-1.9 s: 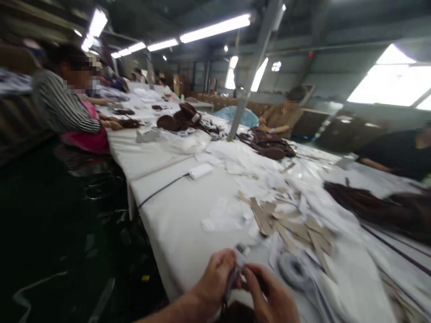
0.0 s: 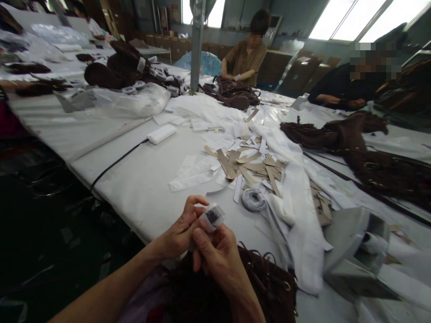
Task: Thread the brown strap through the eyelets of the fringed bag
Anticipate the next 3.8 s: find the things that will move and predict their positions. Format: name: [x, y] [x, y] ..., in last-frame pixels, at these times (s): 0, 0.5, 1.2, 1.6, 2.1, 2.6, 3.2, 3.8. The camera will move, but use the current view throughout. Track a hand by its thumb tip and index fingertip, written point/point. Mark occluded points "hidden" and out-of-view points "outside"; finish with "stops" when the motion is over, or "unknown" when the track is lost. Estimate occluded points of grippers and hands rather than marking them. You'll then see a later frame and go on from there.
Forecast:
brown fringed bag: [253, 287] [253, 287] [225, 291] [235, 301] [226, 283] [228, 267] [226, 288] [234, 276]
white-wrapped strap buckle: [213, 216] [213, 209] [192, 198] [183, 197] stops
left hand: [203, 219]/[206, 208] [200, 205]/[199, 194] [188, 203]/[178, 186] [217, 269]/[229, 257] [204, 279]/[218, 272] [204, 262]/[217, 261] [203, 272]/[210, 280] [238, 243]/[246, 224]
right hand: [192, 227]/[188, 223] [189, 226]/[195, 210] [250, 290]/[253, 274] [235, 292]/[221, 286] unknown

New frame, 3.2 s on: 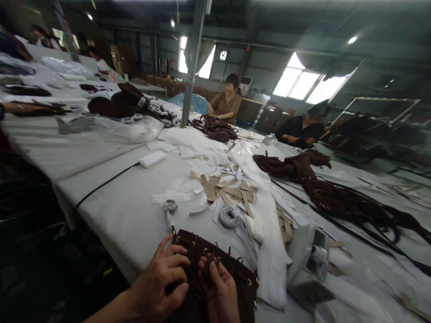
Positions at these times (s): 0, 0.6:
brown fringed bag: [199, 283] [206, 274]
left hand: [181, 279]/[187, 286] [212, 254]/[219, 236]
right hand: [211, 262]/[209, 256] [214, 248]/[213, 240]

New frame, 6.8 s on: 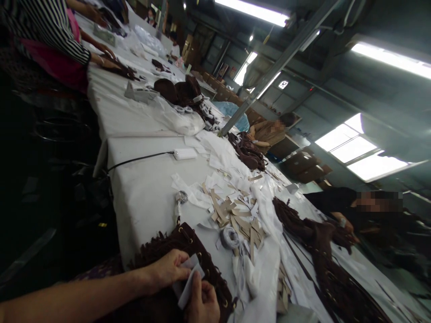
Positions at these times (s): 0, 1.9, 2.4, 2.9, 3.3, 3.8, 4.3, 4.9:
white wrapping paper piece: [189, 278] hidden [193, 273] [192, 280] [193, 277] [191, 285] [191, 289] [188, 287]

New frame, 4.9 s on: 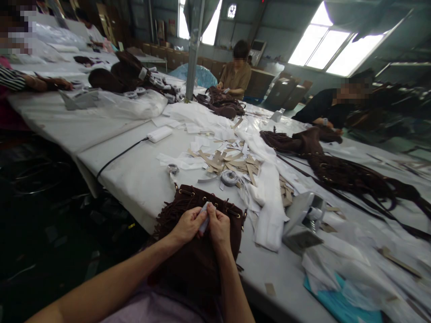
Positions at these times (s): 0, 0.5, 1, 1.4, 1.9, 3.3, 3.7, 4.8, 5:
left hand: [210, 210]/[207, 219] [207, 207]/[207, 215] [206, 210]/[208, 217] [206, 210]/[207, 219] [207, 211]/[207, 220] [208, 219]/[209, 224] [206, 214]/[207, 222] [207, 217]/[203, 212] [202, 211]/[201, 221]
right hand: [211, 202]/[209, 219] [216, 204]/[209, 220] [325, 228]/[318, 237] [316, 225]/[322, 231] [304, 240]/[304, 249] [205, 210]/[216, 228] [210, 214]/[220, 232] [208, 207]/[206, 218] [209, 207]/[208, 218]

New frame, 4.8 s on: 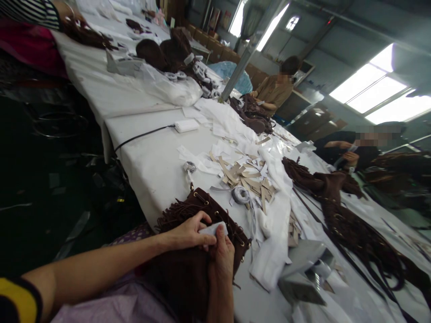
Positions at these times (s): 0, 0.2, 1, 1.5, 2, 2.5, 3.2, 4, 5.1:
left hand: [217, 236]/[211, 225] [214, 228]/[208, 235] [213, 233]/[207, 236] [213, 233]/[211, 234] [213, 234]/[210, 236] [212, 236]/[211, 236] [209, 239]/[211, 228] [210, 229]/[209, 228] [210, 227]/[208, 229]
right hand: [220, 224]/[212, 233] [221, 225]/[214, 234] [334, 300]/[322, 302] [331, 295]/[336, 305] unknown

